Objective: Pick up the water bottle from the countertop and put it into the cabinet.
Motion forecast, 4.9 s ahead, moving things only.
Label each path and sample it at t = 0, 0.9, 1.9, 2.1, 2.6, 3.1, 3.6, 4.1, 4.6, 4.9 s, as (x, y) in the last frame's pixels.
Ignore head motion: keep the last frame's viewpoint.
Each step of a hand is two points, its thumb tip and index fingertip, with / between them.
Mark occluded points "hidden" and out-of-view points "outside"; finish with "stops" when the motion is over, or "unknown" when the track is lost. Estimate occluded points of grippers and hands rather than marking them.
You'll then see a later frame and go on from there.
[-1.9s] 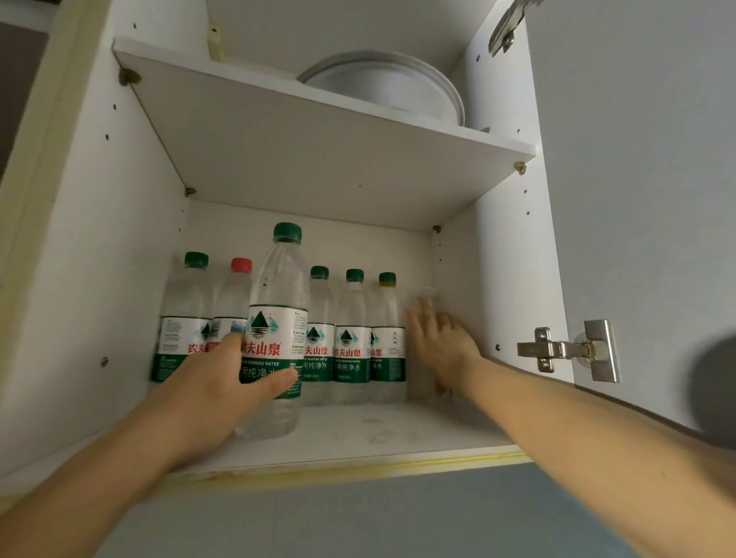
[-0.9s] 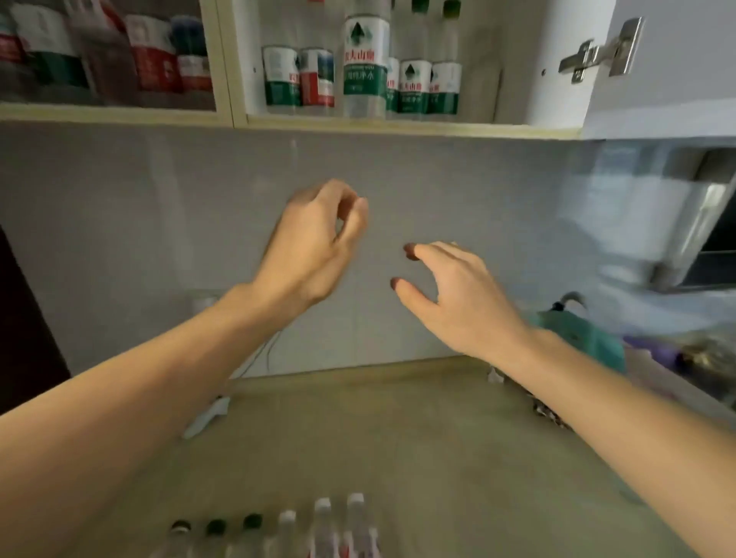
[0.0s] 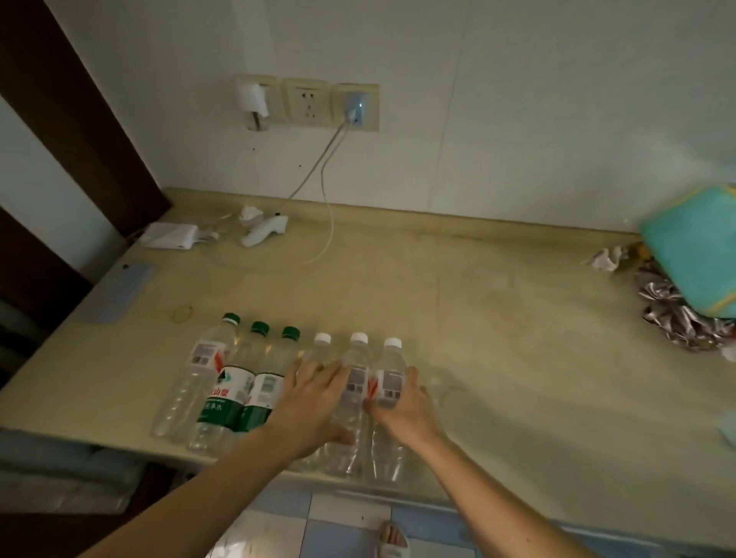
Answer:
white-capped bottle with red and white label: (351, 403) (383, 393) (383, 361) (383, 359) (387, 349) hidden hidden hidden hidden hidden
white-capped bottle with red and white label: (389, 407) (437, 401) (459, 370) (461, 380) (464, 374) hidden hidden hidden hidden hidden
left hand: (355, 433)/(346, 357) (412, 366)/(379, 341) (400, 383)/(390, 331) (404, 389)/(390, 327) (402, 386)/(394, 341) outside unknown
right hand: (360, 400)/(397, 368) (415, 366)/(437, 359) (434, 377)/(473, 345) (432, 389)/(478, 353) (429, 400)/(455, 370) (563, 75)/outside unknown

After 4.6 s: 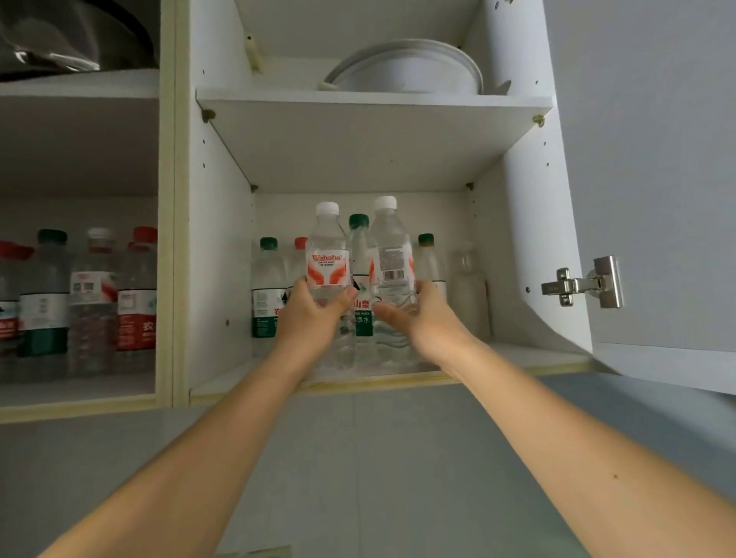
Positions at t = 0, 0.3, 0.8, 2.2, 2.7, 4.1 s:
left hand: (353, 283)/(328, 279) (354, 290)/(328, 285) (286, 383)/(286, 362) outside outside outside
right hand: (371, 299)/(390, 284) (367, 307)/(389, 290) (354, 438)/(356, 366) outside outside outside

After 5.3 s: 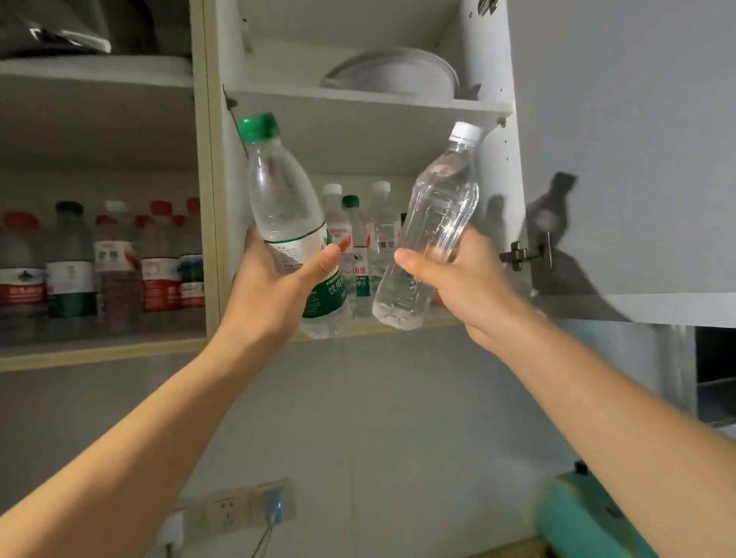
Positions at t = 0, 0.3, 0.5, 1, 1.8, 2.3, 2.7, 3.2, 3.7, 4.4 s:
green-capped bottle with green and white label: (293, 228) (314, 247) (316, 251) (317, 256) (321, 251) stops
white-capped clear bottle without label: (429, 227) (393, 251) (384, 253) (383, 256) (390, 262) stops
left hand: (340, 247)/(300, 217) (342, 248)/(319, 239) (337, 250)/(319, 244) (337, 256)/(315, 250) (196, 539)/(197, 551) outside outside outside outside outside
right hand: (396, 254)/(413, 234) (371, 256)/(395, 242) (363, 260)/(388, 242) (363, 264)/(395, 241) (253, 553)/(250, 551) outside outside outside outside outside

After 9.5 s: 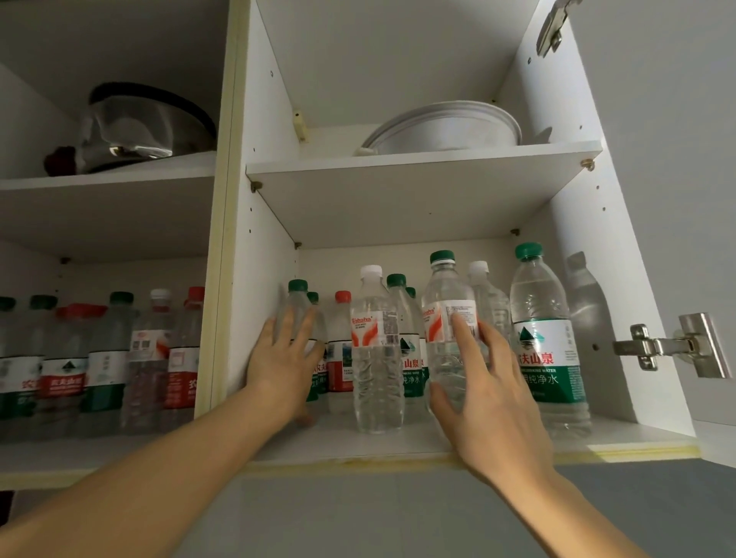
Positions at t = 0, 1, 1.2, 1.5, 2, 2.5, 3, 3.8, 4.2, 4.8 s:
green-capped bottle with green and white label: (407, 347) (407, 347) (407, 347) (407, 347) (407, 347) (407, 347) (407, 347) (396, 350) (390, 348) (377, 348)
white-capped bottle with red and white label: (376, 350) (365, 350) (347, 350) (344, 349) (342, 350) stops
green-capped bottle with red and white label: (452, 342) (445, 346) (431, 346) (432, 346) (453, 344) (520, 340) (545, 341) stops
left hand: (316, 403)/(324, 328) (392, 380)/(365, 324) (363, 384)/(351, 330) (359, 386)/(352, 344) (361, 408)/(375, 312) (360, 408)/(365, 323) (358, 404)/(361, 319) (355, 394)/(357, 314) (346, 395)/(356, 315) (329, 393)/(342, 312)
right hand: (429, 382)/(461, 312) (427, 385)/(469, 319) (415, 384)/(458, 316) (414, 381)/(454, 314) (431, 379)/(473, 307) (502, 377)/(541, 311) (520, 386)/(569, 321) (390, 379)/(411, 340) (378, 378)/(398, 345) (368, 379)/(381, 348)

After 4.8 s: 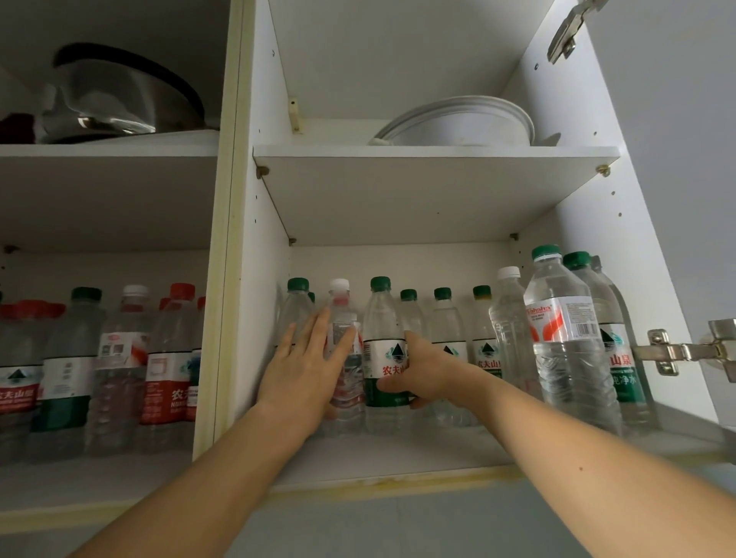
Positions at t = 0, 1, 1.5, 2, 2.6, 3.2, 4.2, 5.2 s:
green-capped bottle with green and white label: (385, 353) (439, 353) stops
white-capped bottle with red and white label: (453, 411) (453, 411) (463, 403) (470, 354) (452, 348) (436, 351) (440, 358) (426, 355)
left hand: (334, 403)/(350, 313) (480, 401)/(460, 362) (492, 401)/(490, 393) (484, 362)/(466, 352) (476, 380)/(441, 327) (470, 419)/(462, 337) (463, 384)/(458, 331) (452, 326)/(440, 309)
right hand: (377, 387)/(388, 352) (547, 389)/(604, 303) (547, 389)/(600, 305) (552, 387)/(603, 306) (550, 394)/(598, 323) (550, 390)/(604, 319) (560, 388)/(602, 324) (557, 385)/(604, 325)

